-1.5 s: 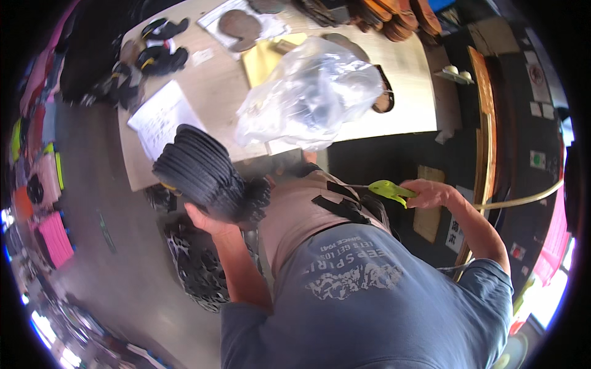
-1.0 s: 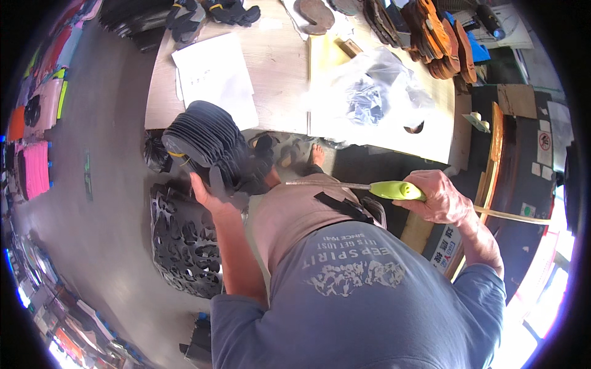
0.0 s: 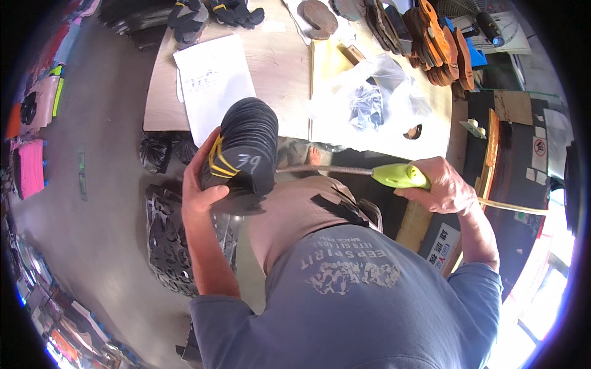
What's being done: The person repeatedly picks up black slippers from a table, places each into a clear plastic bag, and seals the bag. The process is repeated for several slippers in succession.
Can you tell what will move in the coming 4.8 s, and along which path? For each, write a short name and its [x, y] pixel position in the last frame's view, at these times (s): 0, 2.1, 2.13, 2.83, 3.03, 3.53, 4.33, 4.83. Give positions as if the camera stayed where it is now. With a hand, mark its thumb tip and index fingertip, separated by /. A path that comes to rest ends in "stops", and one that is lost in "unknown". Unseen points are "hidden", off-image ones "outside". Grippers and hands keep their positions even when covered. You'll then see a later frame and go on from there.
stack of black slipper pieces marked 39: [242, 149] [258, 145] [262, 145] [258, 119] [284, 131] [393, 157] [384, 152] [414, 116]
green air blow gun: [399, 176] [424, 152] [424, 153] [408, 187] [379, 204] [445, 177] stops
clear plastic bag: [371, 101] [371, 101] [371, 101] [371, 101] [371, 101] [371, 101] [381, 99] [367, 116]
left hand: [225, 189]/[218, 133] [237, 185]/[238, 118] [240, 184]/[242, 118] [235, 152]/[232, 105] [259, 163]/[256, 114] [388, 175]/[367, 130] [306, 104]/[309, 95] [318, 187]/[330, 187]
right hand: [402, 192]/[397, 174] [417, 169]/[420, 157] [417, 172]/[420, 159] [411, 204]/[412, 197] [386, 211]/[390, 175] [397, 176]/[384, 142] [395, 149]/[385, 127] [427, 109]/[407, 105]

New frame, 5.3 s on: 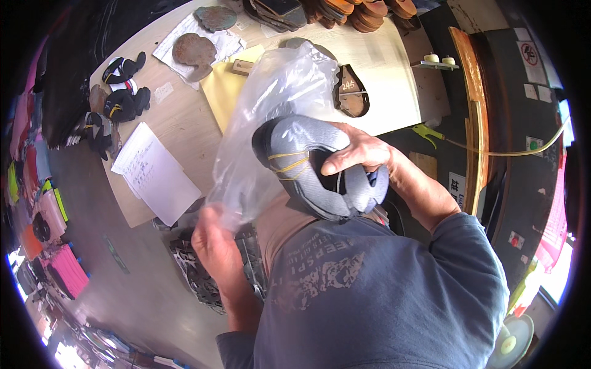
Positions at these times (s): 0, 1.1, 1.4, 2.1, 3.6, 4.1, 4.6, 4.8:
stack of black slipper pieces marked 39: [312, 164] [293, 127] [290, 102] [315, 119] [287, 126] [239, 136] hidden hidden
clear plastic bag: [263, 120] [280, 121] [281, 108] [284, 112] [276, 149] [279, 149] [277, 98] [277, 98]
yellow-banded bundle of black slipper pieces: [97, 134] [97, 134] [97, 134] [97, 134] [97, 134] [97, 134] [97, 134] [108, 128]
left hand: [208, 214]/[216, 207] [281, 225]/[280, 214] [293, 207]/[290, 203] [258, 191]/[251, 193] [201, 230]/[215, 214] [152, 162]/[157, 156] [96, 150]/[99, 151] [105, 131]/[104, 133]
right hand: [324, 171]/[298, 131] [287, 103]/[278, 108] [292, 76]/[280, 80] [317, 86]/[308, 93] [313, 125]/[311, 115] [207, 90]/[205, 84] [123, 102]/[133, 80] [126, 106]/[137, 81]

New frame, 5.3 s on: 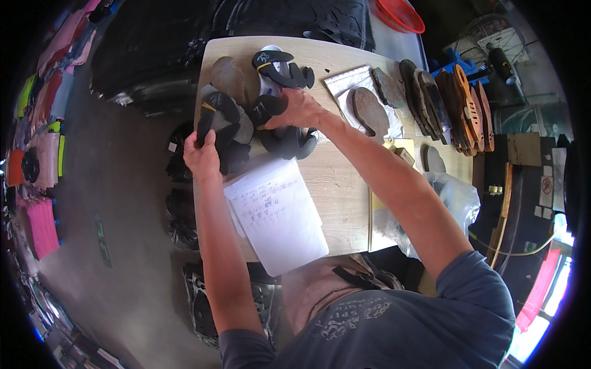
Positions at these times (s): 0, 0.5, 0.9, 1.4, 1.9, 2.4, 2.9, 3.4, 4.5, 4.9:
yellow-banded bundle of black slipper pieces: [223, 125] [217, 124] [225, 115] [250, 153] [264, 165] [252, 170] [244, 176] [261, 165] hidden hidden
bundle of black slipper pieces marked 37: [280, 125] [286, 122] [295, 125] [272, 130] [264, 143] [247, 158] [239, 162] [257, 144] [321, 160] [355, 205]
bundle of black slipper pieces marked 38: [281, 69] [281, 69] [281, 69] [281, 69] [281, 69] [276, 68] [292, 73] [333, 159] [348, 203] [333, 213]
left hand: [210, 131]/[201, 130] [204, 128]/[197, 124] [212, 130]/[205, 117] [238, 143]/[239, 125] [251, 155]/[239, 140] [237, 182]/[228, 157] [230, 184]/[218, 162] [258, 170]/[237, 146] [343, 240]/[308, 185] [319, 228]/[341, 186]
right hand: [267, 127]/[282, 101] [275, 126]/[285, 100] [286, 126]/[284, 109] [264, 123]/[266, 110] [257, 137]/[270, 123] [262, 78]/[275, 49] [273, 72]/[288, 57] [335, 152]/[323, 137] [353, 233]/[370, 137] [500, 204]/[498, 140]

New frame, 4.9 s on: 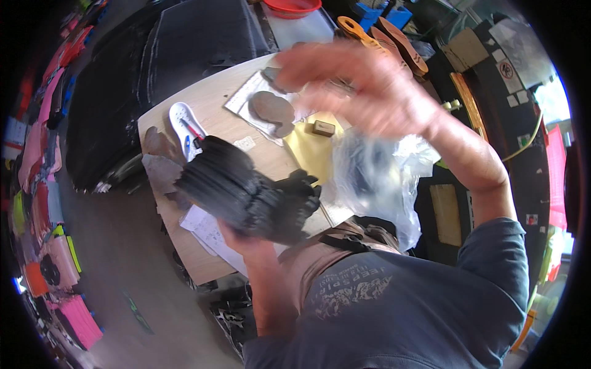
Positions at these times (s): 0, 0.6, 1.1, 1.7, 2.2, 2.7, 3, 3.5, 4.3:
green air blow gun: hidden [459, 158] [447, 166] [428, 216] [421, 273] [414, 275] [422, 254] [416, 262] [403, 229]
bundle of black slipper pieces marked 37: [242, 192] [261, 218] [320, 232] [303, 263] [288, 304] [313, 306] [326, 297] [267, 314] [257, 302]
bundle of black slipper pieces marked 38: [226, 205] [278, 223] [346, 234] [311, 281] [295, 322] [325, 326] [340, 310] [277, 339] [264, 329]
left hand: [217, 219]/[222, 183] [245, 208]/[260, 189] [301, 224]/[309, 200] [286, 285]/[284, 257] [279, 324]/[276, 303] [319, 319]/[294, 307] [331, 311]/[306, 297] [267, 339]/[254, 305] [260, 319]/[253, 298]
right hand: [309, 116]/[289, 64] [427, 141]/[427, 130] [457, 176]/[460, 171] [436, 217]/[431, 207] [423, 266]/[414, 250] [422, 253]/[417, 247] [424, 244]/[421, 236] [419, 253]/[417, 244] [406, 231]/[404, 212]

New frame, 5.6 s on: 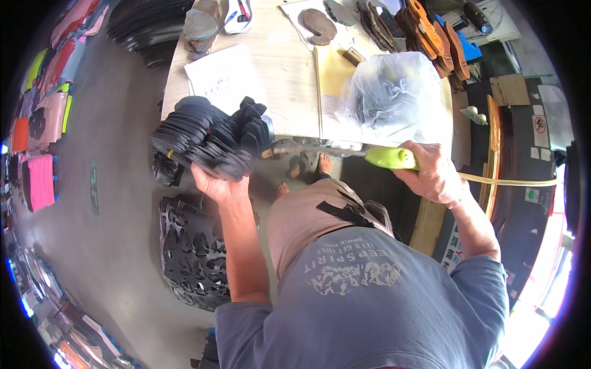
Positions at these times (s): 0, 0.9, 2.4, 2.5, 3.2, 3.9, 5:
green air blow gun: [391, 158] [365, 182] [456, 166] stops
clear plastic bag: [392, 98] [392, 98] [392, 98] [392, 98] [407, 95] [450, 95] [432, 79]
bundle of black slipper pieces marked 37: [211, 137] [219, 141] [441, 122] [438, 118] hidden hidden hidden
bundle of black slipper pieces marked 38: [199, 149] [211, 151] [450, 142] [448, 141] [408, 103] [392, 100] [457, 75]
left hand: [196, 159]/[206, 129] [205, 157]/[211, 134] [459, 165]/[426, 123] [453, 167]/[424, 125] [386, 126]/[386, 124] [453, 103]/[445, 83] [401, 52]/[401, 41]
right hand: [397, 170]/[398, 152] [391, 190]/[393, 177] [458, 150]/[435, 121] [457, 146]/[432, 119] [416, 78]/[397, 81] [402, 78]/[397, 77] [479, 85]/[482, 83]

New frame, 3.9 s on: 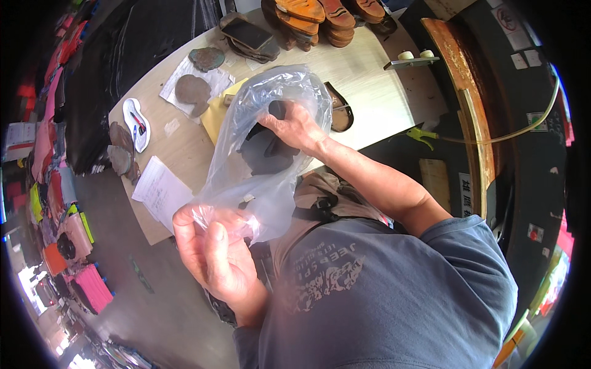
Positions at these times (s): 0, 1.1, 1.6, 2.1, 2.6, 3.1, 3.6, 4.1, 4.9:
clear plastic bag: [263, 152] [261, 120] [266, 136] [257, 116] [232, 137] [241, 128] [245, 127] [263, 134] [270, 128]
bundle of black slipper pieces marked 38: [270, 143] [255, 114] hidden hidden hidden hidden hidden hidden hidden
left hand: [213, 228]/[200, 201] [162, 196]/[150, 193] [218, 85]/[209, 71] [241, 121]/[232, 105] [250, 108]/[246, 101] [256, 102]/[260, 102] [276, 125]/[270, 119] [256, 113]/[248, 104] [283, 167]/[283, 165]
right hand: [261, 115]/[269, 105] [348, 51]/[346, 47] [239, 93]/[221, 97] [259, 79]/[240, 81] [255, 90]/[233, 100] [259, 114]/[241, 93] [283, 125]/[255, 90] [267, 106]/[263, 115] [274, 66]/[280, 66]

